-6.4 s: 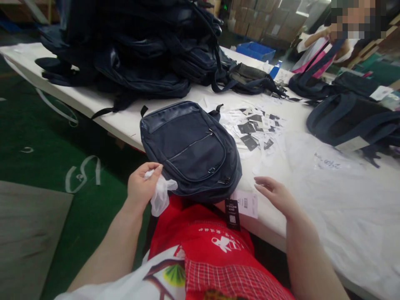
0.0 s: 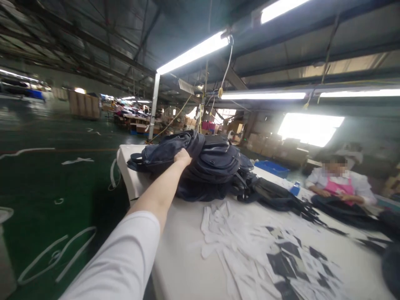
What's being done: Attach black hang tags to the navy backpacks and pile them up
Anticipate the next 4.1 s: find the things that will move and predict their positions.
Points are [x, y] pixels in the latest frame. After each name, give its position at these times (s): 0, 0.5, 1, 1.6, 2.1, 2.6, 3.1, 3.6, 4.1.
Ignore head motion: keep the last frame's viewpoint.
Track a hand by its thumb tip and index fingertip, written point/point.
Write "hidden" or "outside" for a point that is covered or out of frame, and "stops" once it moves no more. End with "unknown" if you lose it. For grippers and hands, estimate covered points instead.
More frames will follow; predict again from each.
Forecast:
navy backpack: [168, 152] [177, 176] [206, 260] [206, 283] [204, 283] [196, 280] [196, 283] [196, 284] [199, 277]
left hand: [194, 159]/[186, 153] [202, 203]/[189, 202] outside outside outside outside outside outside outside

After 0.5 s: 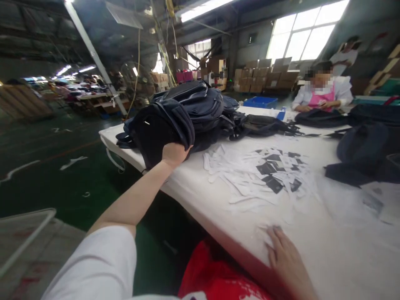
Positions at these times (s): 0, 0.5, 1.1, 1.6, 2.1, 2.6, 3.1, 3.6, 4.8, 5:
thin white cloth: [266, 236] [283, 248] [272, 250] hidden hidden hidden hidden hidden hidden hidden
navy backpack: [161, 133] [209, 181] [212, 191] [210, 191] [206, 193] [207, 195] [207, 195] [207, 191] [213, 193] [215, 194]
left hand: [193, 148]/[183, 151] [225, 224]/[222, 222] [235, 234]/[228, 238] [233, 219]/[230, 221] [242, 214]/[237, 200] [237, 210]/[235, 201] [235, 209]/[234, 200] [236, 207]/[234, 205] [258, 192]/[256, 198] [256, 189]/[255, 196]
right hand: [272, 249]/[268, 230] [288, 253]/[281, 242] [278, 256]/[275, 238] [273, 201]/[269, 203] [245, 184]/[246, 183] [251, 185]/[248, 181] [258, 192]/[259, 194] [267, 208]/[267, 212] [258, 224]/[257, 228] [249, 234]/[248, 238]

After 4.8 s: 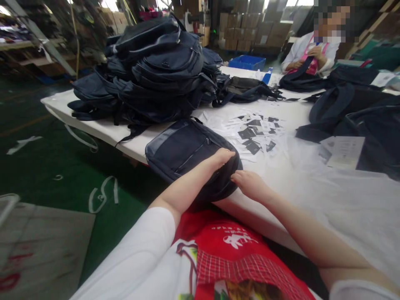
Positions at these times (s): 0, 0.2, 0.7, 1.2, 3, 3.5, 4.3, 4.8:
navy backpack: [193, 158] [194, 158] [196, 157] [202, 159] [207, 177] [203, 173] [202, 167] [201, 165]
left hand: [236, 153]/[234, 159] [234, 151]/[233, 157] [235, 184]/[225, 181] [227, 162]/[225, 172] [254, 212]/[247, 212] [246, 196]/[242, 200] [235, 174]/[231, 182] [228, 157]/[230, 150]
right hand: [234, 179]/[233, 182] [226, 187]/[225, 191] [226, 197]/[224, 200] [225, 192]/[225, 198] unknown

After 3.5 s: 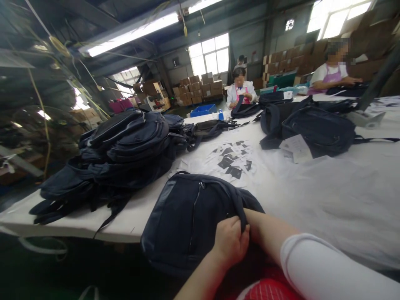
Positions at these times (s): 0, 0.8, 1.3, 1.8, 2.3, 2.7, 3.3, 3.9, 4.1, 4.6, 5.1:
navy backpack: [199, 225] [198, 216] [197, 215] [203, 220] [197, 217] [197, 216] [195, 215] [195, 214] [195, 213] [195, 213] [199, 216]
left hand: [246, 229]/[246, 236] [230, 209]/[231, 219] [218, 194]/[217, 186] [217, 195]/[215, 186] [219, 195]/[217, 188] [221, 196]/[220, 189] [252, 202]/[246, 195] [250, 200]/[243, 193] [249, 201]/[243, 192] [249, 201]/[243, 192] [244, 199]/[241, 192]

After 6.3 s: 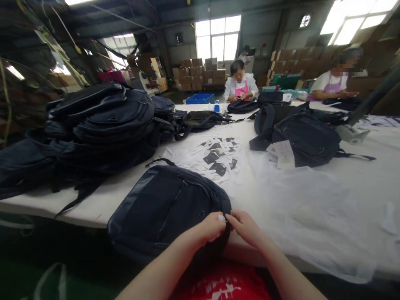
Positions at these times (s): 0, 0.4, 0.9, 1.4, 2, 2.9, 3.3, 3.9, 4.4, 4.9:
black and white hang tag set: hidden hidden hidden [228, 143] [219, 215] [226, 227] [217, 247] [216, 260] [215, 256] [200, 253]
left hand: [226, 227]/[227, 228] [231, 225]/[230, 228] [233, 227]/[229, 230] [229, 225]/[228, 226] [222, 218]/[220, 205] [221, 233]/[222, 231] [213, 235]/[216, 242] [225, 256]/[219, 250] [218, 237]/[220, 234] [206, 242]/[217, 216]
right hand: [226, 215]/[231, 227] [224, 173]/[226, 175] [221, 158]/[219, 158] [232, 135]/[227, 141] [234, 187]/[225, 192] [228, 204]/[228, 209] [223, 245]/[234, 234] [215, 240]/[223, 234] [208, 223]/[207, 224] [227, 216]/[221, 209]

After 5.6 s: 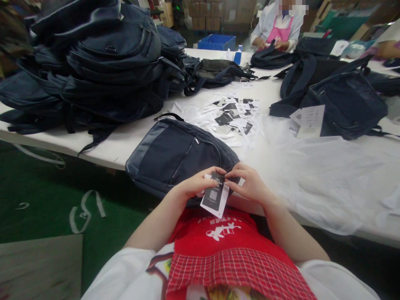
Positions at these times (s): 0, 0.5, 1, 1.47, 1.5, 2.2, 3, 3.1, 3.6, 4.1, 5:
black and white hang tag set: [214, 195] [209, 203] [210, 205] [213, 204] [212, 204] [204, 208] [211, 206] [212, 204] [212, 200] [212, 201] [220, 201]
left hand: [220, 187]/[224, 174] [219, 193]/[229, 176] [217, 196]/[230, 178] [218, 200]/[232, 187] [219, 197]/[231, 190] [219, 187]/[220, 193] [228, 188]/[227, 195] [228, 187]/[227, 193] [225, 186]/[225, 190] [226, 187]/[225, 191] [232, 185]/[229, 187]
right hand: [227, 182]/[225, 180] [226, 180]/[223, 182] [237, 177]/[236, 175] [238, 172]/[236, 173] [238, 171]/[236, 172] [235, 167]/[231, 168] [237, 181]/[236, 182] [241, 181]/[237, 183] [231, 180]/[227, 182] [231, 182]/[231, 186] [262, 181]/[263, 183]

